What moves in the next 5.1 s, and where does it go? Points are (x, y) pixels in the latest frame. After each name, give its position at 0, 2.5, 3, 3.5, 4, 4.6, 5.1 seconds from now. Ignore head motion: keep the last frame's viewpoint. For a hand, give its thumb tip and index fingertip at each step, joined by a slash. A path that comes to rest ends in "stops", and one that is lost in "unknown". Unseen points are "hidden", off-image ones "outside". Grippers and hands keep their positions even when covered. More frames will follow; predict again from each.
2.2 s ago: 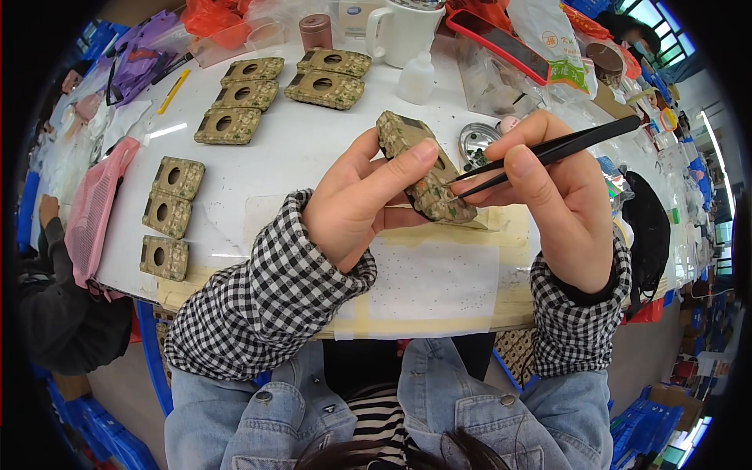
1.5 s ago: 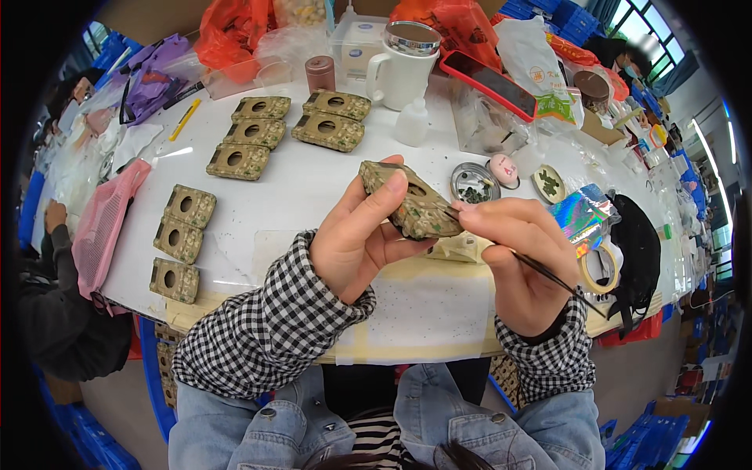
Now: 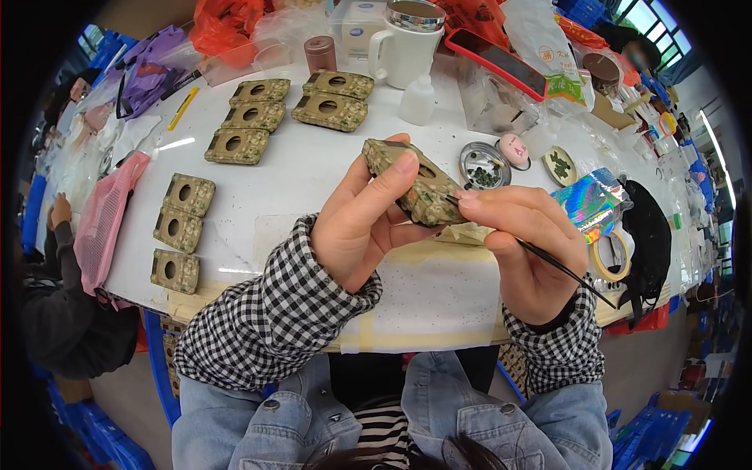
camouflage model tank hull: hidden hidden (416, 185) (417, 183) (419, 186) (439, 206) (439, 205)
black tweezers: (532, 249) hidden (535, 249) (551, 237) (525, 250) (545, 237) (539, 235)
thin glue applicator needle with wooden handle: hidden hidden hidden (481, 224) (487, 220) (494, 210) (485, 209)

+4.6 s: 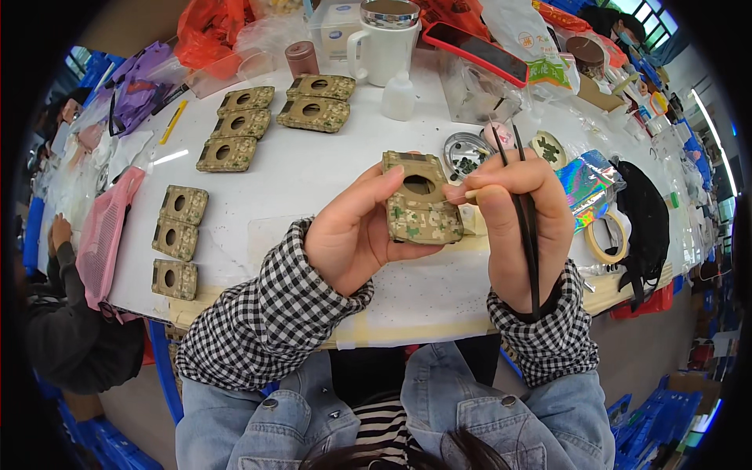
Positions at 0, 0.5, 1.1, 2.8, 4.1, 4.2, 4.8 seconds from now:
camouflage model tank hull: (421, 197) (420, 197) (401, 179) hidden (399, 177) stops
black tweezers: (525, 219) (519, 218) (547, 232) hidden (478, 263) (478, 263) (551, 223)
thin glue applicator needle with wooden handle: (469, 195) (461, 195) (505, 196) (468, 216) stops
left hand: (385, 163)/(428, 168) (386, 164)/(428, 167) (362, 152)/(409, 153) unknown
right hand: (471, 194)/(478, 186) (467, 191)/(473, 188) (518, 193)/(523, 190) unknown

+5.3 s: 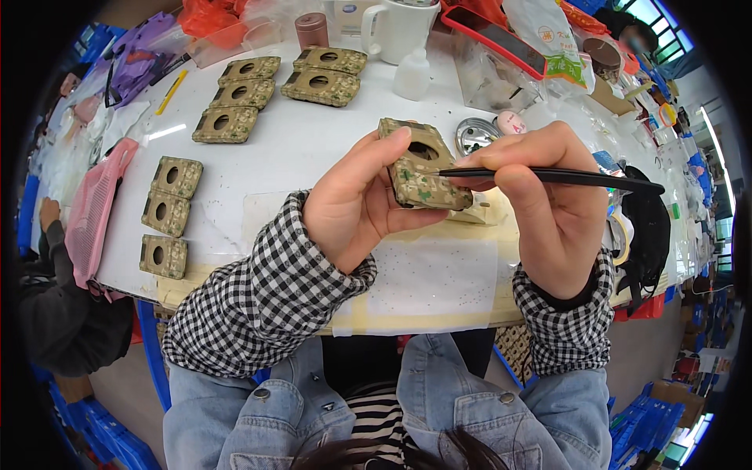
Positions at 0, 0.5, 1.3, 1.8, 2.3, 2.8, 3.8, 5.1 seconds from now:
black tweezers: (546, 175) (544, 180) (544, 178) (544, 178) (583, 184) (523, 226) (545, 194) (528, 220)
thin glue applicator needle with wooden handle: (484, 206) (484, 206) (484, 206) (484, 206) (484, 206) (484, 206) (496, 169) (488, 203)
right hand: (502, 170)/(492, 162) (493, 177)/(486, 162) (495, 174)/(485, 161) (497, 173)/(488, 160) (552, 179)/(538, 156) (494, 208)/(505, 194) (508, 165)/(502, 158) (498, 204)/(508, 176)

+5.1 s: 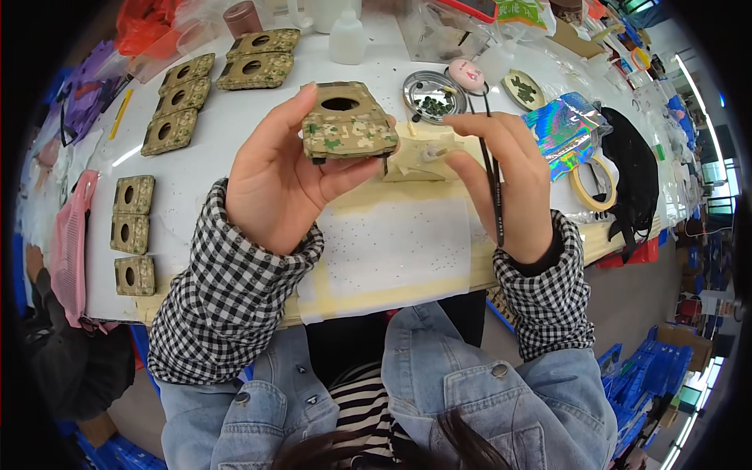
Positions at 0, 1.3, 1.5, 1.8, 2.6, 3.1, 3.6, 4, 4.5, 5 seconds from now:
camouflage model tank hull: (347, 120) (339, 123) (338, 122) (339, 123) (360, 145) (379, 179) (381, 180) (375, 175) (370, 165) (364, 160)
black tweezers: (492, 168) (517, 252) (517, 251) (516, 251) (557, 208) (486, 86) (478, 90) (477, 93) (498, 94) (486, 100)
left hand: (294, 94)/(359, 99) (290, 91)/(359, 100) (290, 90)/(359, 99) (291, 92)/(360, 99) (322, 111)/(366, 95) (369, 152)/(393, 170) (373, 164)/(388, 180) (375, 163)/(382, 175) (364, 148)/(378, 164) (373, 141)/(385, 146)
right hand: (455, 155)/(462, 123) (496, 251)/(483, 247) (495, 250)/(482, 248) (495, 249)/(483, 247) (543, 207)/(517, 194) (501, 58)/(442, 99) (482, 64)/(432, 109) (468, 74)/(425, 113) (488, 78)/(438, 94) (476, 84)/(426, 101)

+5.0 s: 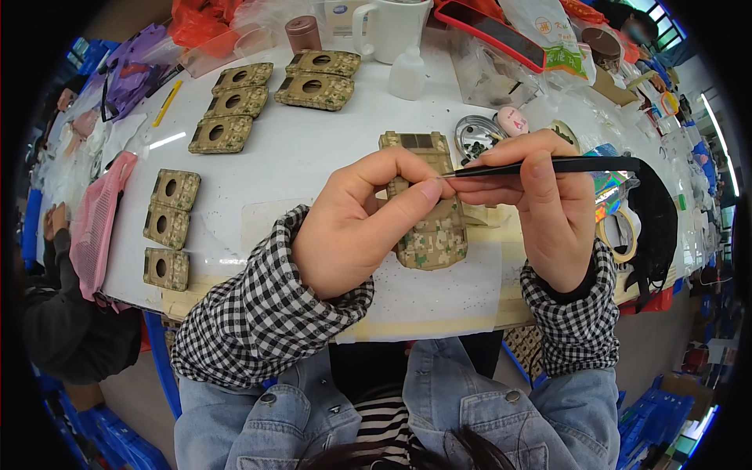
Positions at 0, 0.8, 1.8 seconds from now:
black tweezers: (541, 167) hidden (542, 198)
left hand: (436, 188)/(444, 193) (435, 191)/(442, 195) (417, 174)/(438, 163)

